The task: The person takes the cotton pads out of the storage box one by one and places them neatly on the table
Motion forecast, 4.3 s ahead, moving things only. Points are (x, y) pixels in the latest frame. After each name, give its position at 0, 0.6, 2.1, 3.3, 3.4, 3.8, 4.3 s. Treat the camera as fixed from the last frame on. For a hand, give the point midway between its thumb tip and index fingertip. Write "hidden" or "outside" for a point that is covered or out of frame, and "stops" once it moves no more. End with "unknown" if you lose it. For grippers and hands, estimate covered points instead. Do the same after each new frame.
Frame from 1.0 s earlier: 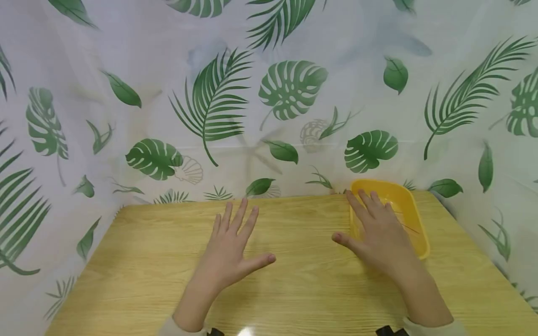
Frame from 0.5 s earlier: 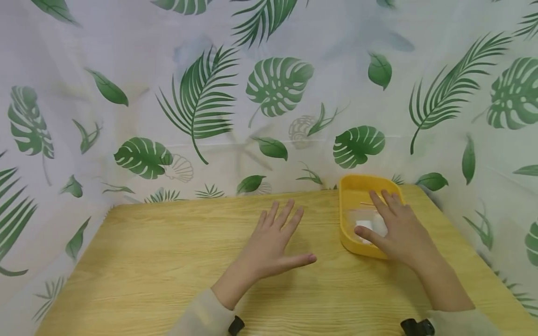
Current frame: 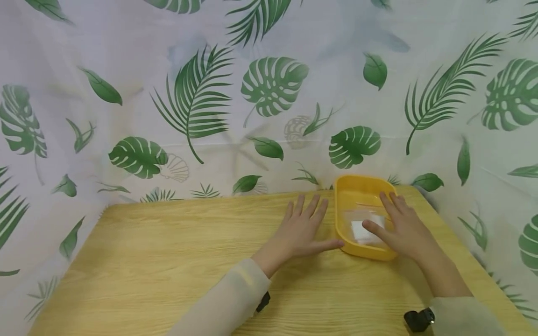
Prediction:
yellow plastic storage box: (367, 217) (368, 217) (342, 220) (310, 225) (308, 225) (301, 227) (288, 228)
clear zip bag with cotton pad: (363, 229) (364, 229) (338, 231) (308, 236) (306, 236) (298, 238) (286, 240)
left hand: (338, 216) (354, 214) (329, 217) (302, 224) (300, 224) (292, 226) (281, 228)
right hand: (373, 205) (379, 207) (358, 220) (329, 224) (327, 224) unknown

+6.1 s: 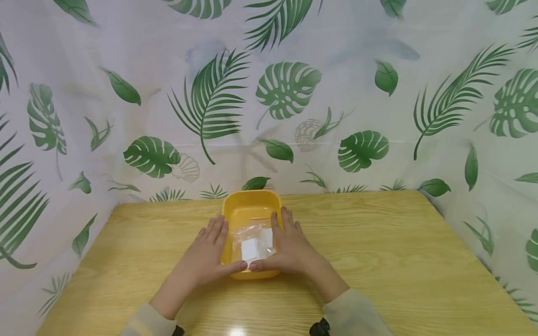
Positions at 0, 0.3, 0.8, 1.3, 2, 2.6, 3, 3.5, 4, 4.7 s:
yellow plastic storage box: (252, 234) (241, 235) (230, 226) stops
clear zip bag with cotton pad: (252, 246) (245, 247) (243, 248) (243, 248) (241, 248) (242, 245) (257, 230) (299, 227) (294, 220) (286, 227)
right hand: (271, 232) (266, 230) (263, 212) (257, 217) (253, 218) (249, 224) (273, 210) (304, 203) (307, 200) (300, 207)

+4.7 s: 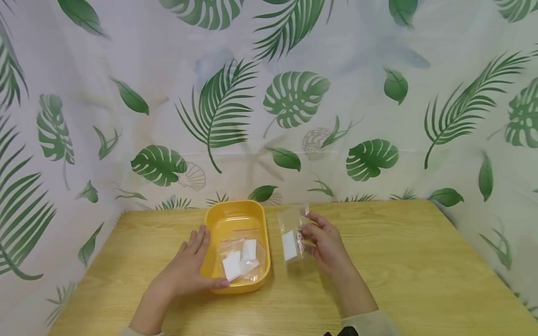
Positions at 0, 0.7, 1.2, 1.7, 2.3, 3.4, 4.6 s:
clear zip bag with cotton pad: (293, 237) (288, 247) (283, 254) stops
right hand: (308, 216) (301, 225) (299, 231) (302, 235) (303, 235) (276, 219) (248, 225)

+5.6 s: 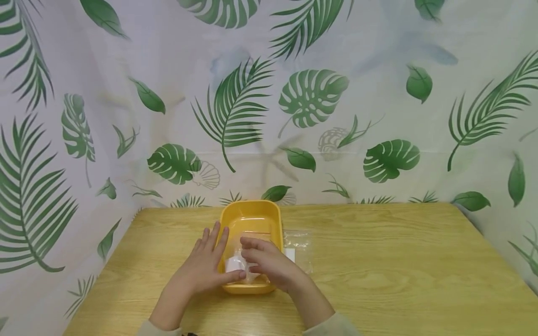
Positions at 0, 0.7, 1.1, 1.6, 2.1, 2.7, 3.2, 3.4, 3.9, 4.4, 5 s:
clear zip bag with cotton pad: (241, 262) (294, 243) (312, 233) (327, 233) (329, 240) (330, 246) (331, 251) stops
left hand: (247, 243) (254, 251) stops
right hand: (251, 239) (308, 219) (328, 215) (340, 212) (341, 217) (340, 223) (340, 226) (340, 227) (345, 233) stops

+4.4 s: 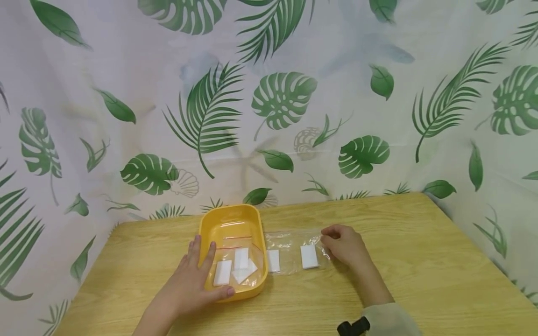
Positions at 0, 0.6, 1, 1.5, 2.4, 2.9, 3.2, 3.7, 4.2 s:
right hand: (326, 230) (327, 227) (320, 221) (313, 220) (268, 216) (259, 218) (256, 218) (246, 227) (244, 231)

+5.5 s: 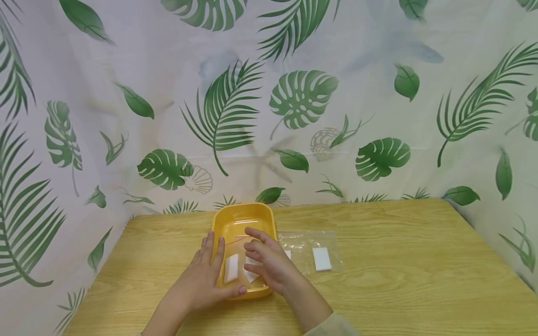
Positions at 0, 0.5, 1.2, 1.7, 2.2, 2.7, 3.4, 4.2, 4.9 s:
clear zip bag with cotton pad: (235, 262) (236, 264) (240, 256) (265, 246) (290, 237) (298, 236) (319, 232) (329, 229) (336, 228)
right hand: (255, 232) (244, 243) (253, 232) (283, 222) (304, 215) (312, 213) (330, 210) (338, 207) (346, 209)

